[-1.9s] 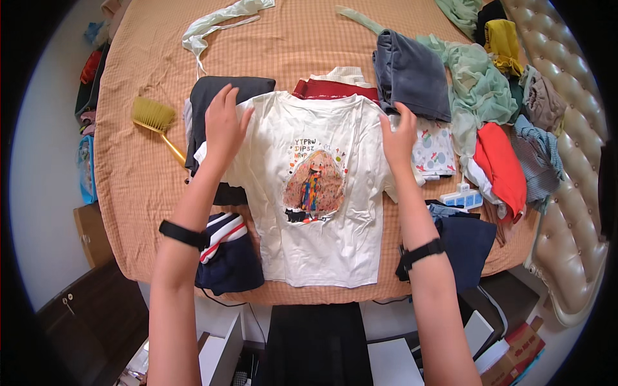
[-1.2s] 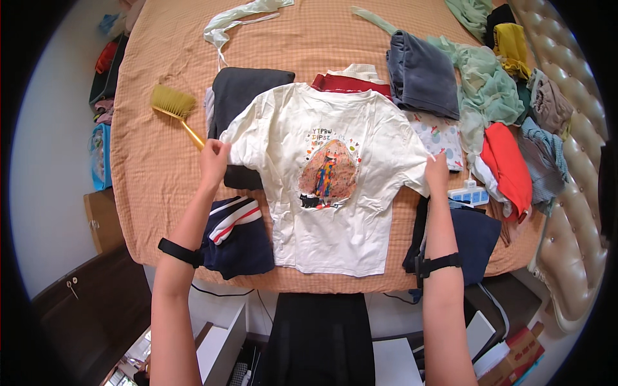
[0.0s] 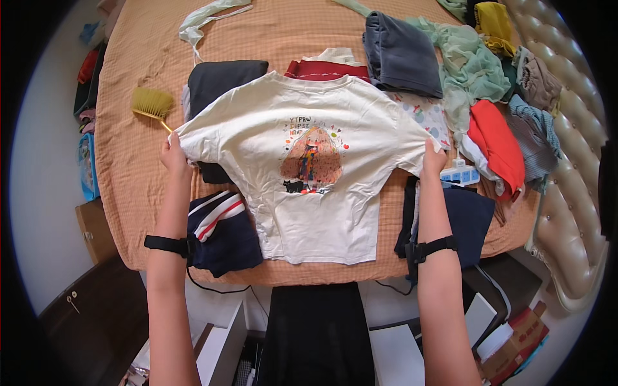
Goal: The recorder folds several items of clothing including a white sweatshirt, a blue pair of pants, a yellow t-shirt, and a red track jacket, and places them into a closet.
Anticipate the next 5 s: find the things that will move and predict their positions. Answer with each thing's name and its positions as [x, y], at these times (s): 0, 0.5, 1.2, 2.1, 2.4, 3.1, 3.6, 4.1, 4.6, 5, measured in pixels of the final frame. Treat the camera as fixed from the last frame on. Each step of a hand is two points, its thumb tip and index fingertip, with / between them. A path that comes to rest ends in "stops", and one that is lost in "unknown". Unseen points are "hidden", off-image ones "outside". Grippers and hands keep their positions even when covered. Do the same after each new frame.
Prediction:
white printed t-shirt: [312, 162] [311, 162] [307, 164] [308, 166] [309, 165] [307, 185] stops
left hand: [177, 130]/[181, 130] [174, 122]/[176, 125] [172, 124]/[170, 130] [275, 234]/[271, 223] [278, 253]/[278, 244] [241, 262]/[237, 257] [249, 259]/[248, 258] [249, 260]/[250, 262] [247, 261]/[245, 260] [249, 267]/[248, 267]
right hand: [425, 138]/[427, 138] [420, 138]/[424, 140] [419, 136]/[426, 136] [363, 214]/[375, 203] [354, 247]/[362, 231] [386, 254]/[388, 249] [381, 257]/[382, 255] [380, 247]/[384, 242] [388, 256]/[391, 246] [384, 257]/[386, 250]

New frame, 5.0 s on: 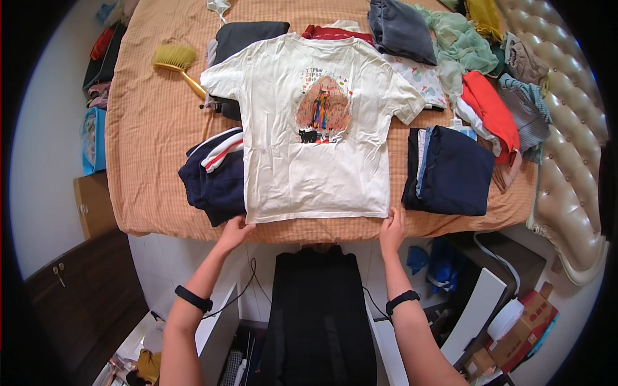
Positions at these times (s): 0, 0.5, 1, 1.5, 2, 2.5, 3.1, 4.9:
white printed t-shirt: [319, 129] [323, 127] [321, 124] [320, 126] [321, 121] [325, 116] [320, 124] [305, 109]
left hand: [252, 220]/[250, 222] [213, 97]/[212, 104] [208, 88]/[207, 90] [215, 86]/[213, 87] [213, 82]/[212, 82] [293, 99]/[290, 73] [294, 85]/[281, 59] [282, 67]/[287, 62]
right hand: [391, 216]/[392, 209] [408, 120]/[418, 125] [415, 113]/[415, 116] [416, 116]/[417, 118] [414, 111]/[417, 109] [380, 99]/[389, 88] unknown

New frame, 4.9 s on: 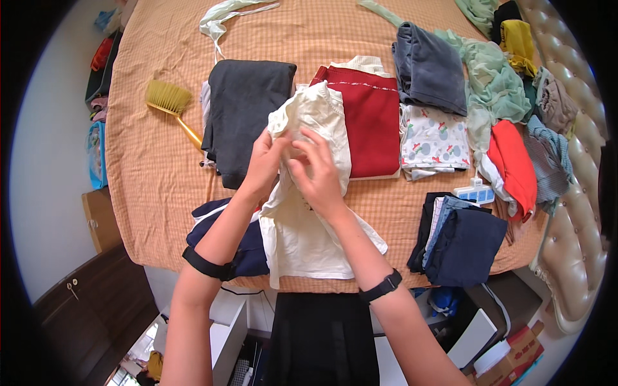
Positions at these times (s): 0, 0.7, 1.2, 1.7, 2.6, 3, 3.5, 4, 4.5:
white printed t-shirt: [314, 183] [323, 147] hidden hidden [437, 107] [360, 214] [358, 195] [357, 149] [353, 150]
left hand: [285, 135]/[292, 123] [263, 108]/[276, 84] unknown
right hand: [297, 157]/[303, 144] [376, 90]/[372, 77] unknown

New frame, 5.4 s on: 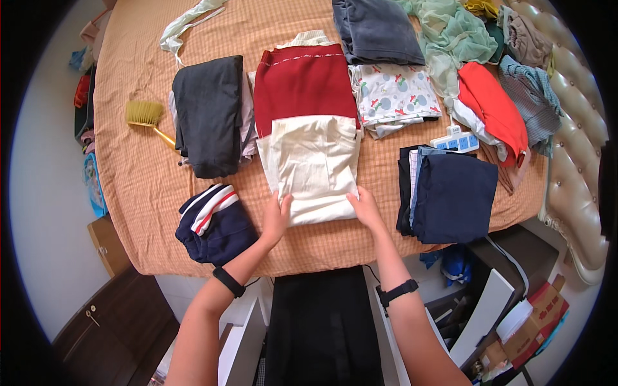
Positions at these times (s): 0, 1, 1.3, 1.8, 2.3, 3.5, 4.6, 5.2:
white printed t-shirt: [313, 170] [322, 209] [321, 207] [321, 207] [321, 207] [321, 184] [321, 193] [320, 183]
left hand: [290, 195]/[286, 195] [312, 231]/[298, 213] [321, 211]/[306, 183] [312, 201]/[293, 172] [315, 252]/[325, 238] [300, 197]/[293, 192] [292, 211]/[292, 205] [298, 188]/[280, 178]
right hand: [348, 194]/[348, 194] [349, 213]/[358, 196] [326, 201]/[331, 178] [335, 190]/[339, 167] [342, 244]/[342, 228] [353, 184]/[356, 183] [361, 197]/[357, 193] [356, 182]/[361, 175]

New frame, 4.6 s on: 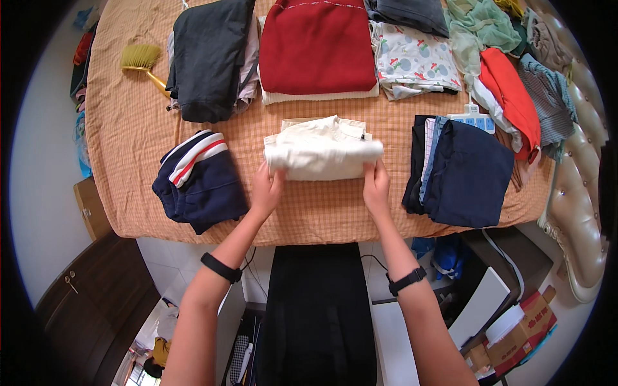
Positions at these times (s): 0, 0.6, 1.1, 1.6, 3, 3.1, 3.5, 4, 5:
red track jacket: [511, 99] [511, 99] [511, 99] [511, 99] [511, 99] [511, 99] [516, 107] [564, 149] [594, 138]
left hand: [287, 170]/[287, 164] [297, 144]/[278, 129] [322, 148]/[314, 120] [310, 147]/[299, 119] [521, 154]/[531, 136] [517, 150]/[528, 132] [523, 132]/[526, 125] [580, 157]/[587, 142] unknown
right hand: [367, 163]/[363, 158] [363, 146]/[370, 139] [343, 141]/[357, 119] [341, 146]/[359, 122] [534, 182]/[528, 181] [534, 180]/[528, 178] [536, 167]/[536, 164] [595, 157]/[595, 153] unknown

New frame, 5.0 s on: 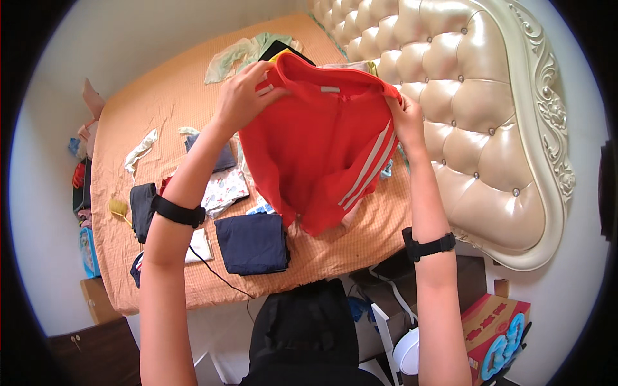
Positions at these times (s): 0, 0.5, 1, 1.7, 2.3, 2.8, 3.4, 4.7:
red track jacket: [319, 143] [300, 110] [230, 98] [123, 187] [107, 223] [135, 242] [179, 243] [179, 235]
left hand: [287, 85]/[276, 68] [244, 56]/[228, 36] [109, 74]/[109, 78] [37, 201]/[37, 200] [45, 253]/[44, 253] [69, 250]/[67, 249] [133, 220]/[128, 223] [132, 262]/[132, 261]
right hand: [386, 92]/[382, 100] [390, 39]/[389, 45] outside/[282, 2] [97, 151]/[103, 130] [102, 166]/[118, 158] [122, 188]/[135, 178] [189, 186]/[194, 184] [220, 210]/[225, 206]

